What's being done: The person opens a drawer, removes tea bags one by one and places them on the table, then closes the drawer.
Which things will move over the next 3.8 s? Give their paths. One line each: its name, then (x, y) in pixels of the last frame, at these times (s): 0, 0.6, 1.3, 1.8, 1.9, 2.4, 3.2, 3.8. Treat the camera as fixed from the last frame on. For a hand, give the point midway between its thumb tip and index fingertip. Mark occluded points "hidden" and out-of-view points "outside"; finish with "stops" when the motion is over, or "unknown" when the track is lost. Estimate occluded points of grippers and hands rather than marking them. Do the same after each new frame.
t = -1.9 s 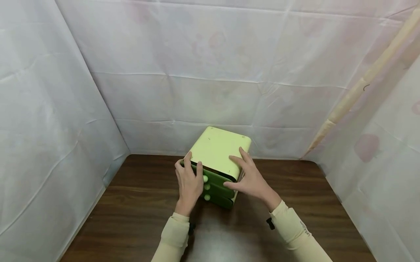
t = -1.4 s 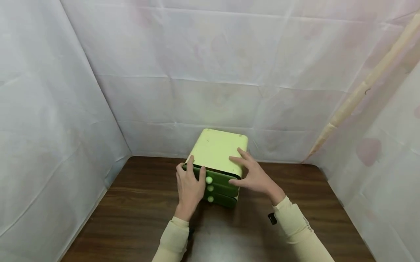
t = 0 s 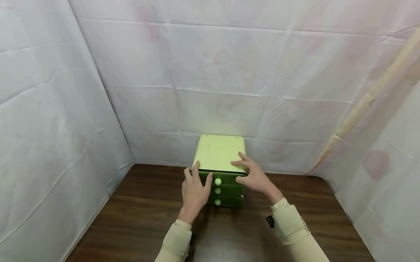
left hand: (203, 168) (203, 168) (204, 168) (197, 163) stops
right hand: (233, 172) (231, 168) (231, 165) (226, 176) (223, 181) (220, 193) (217, 192) (217, 197)

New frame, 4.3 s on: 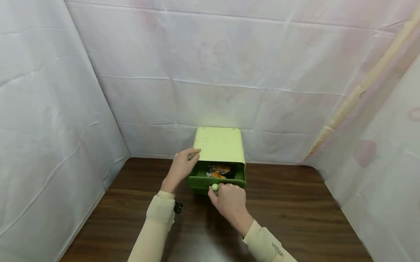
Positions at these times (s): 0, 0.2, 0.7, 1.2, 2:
right hand: (216, 195) (216, 197) (215, 204) (214, 208) (218, 196)

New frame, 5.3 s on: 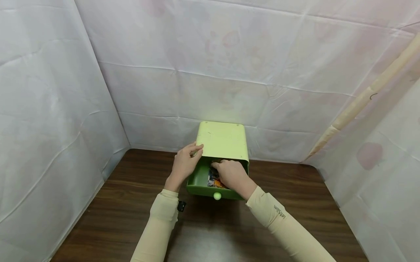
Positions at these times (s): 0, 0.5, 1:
black and orange tea bag: (216, 170) (220, 169) (228, 166)
right hand: (213, 169) (219, 169) (229, 168)

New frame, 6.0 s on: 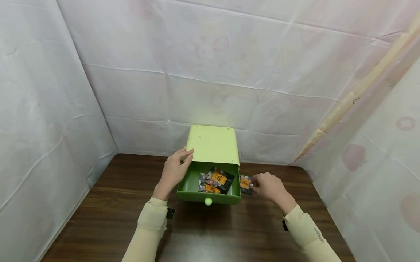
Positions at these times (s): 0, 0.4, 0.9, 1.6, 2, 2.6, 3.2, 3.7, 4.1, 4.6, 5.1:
black and orange tea bag: (219, 178) (219, 178) (219, 178) (219, 178) (219, 178) (219, 177) (218, 175) (215, 174) (214, 175) (215, 174) (221, 169)
black and orange tea bag: (211, 189) (211, 189) (211, 189) (211, 189) (211, 189) (211, 189) (209, 186) (203, 185) stops
right hand: (251, 188) (247, 184) (233, 185) (221, 186) (216, 185) (213, 183) (216, 181) (212, 177) (210, 177) (213, 175) (218, 170)

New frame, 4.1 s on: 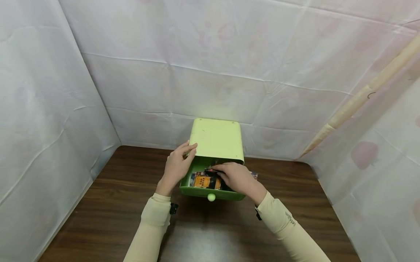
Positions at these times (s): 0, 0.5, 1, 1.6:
black and orange tea bag: (217, 171) (218, 170) (224, 165) (245, 156)
right hand: (213, 173) (216, 172) (221, 167) (243, 156)

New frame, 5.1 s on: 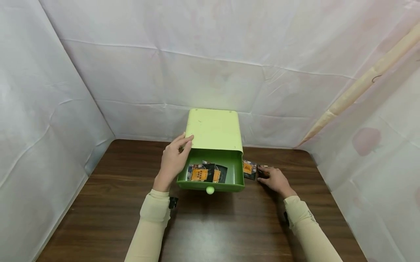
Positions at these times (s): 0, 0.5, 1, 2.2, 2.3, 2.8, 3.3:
right hand: (258, 174) (257, 176) (259, 176) (258, 179) (257, 179) (248, 174) (236, 177)

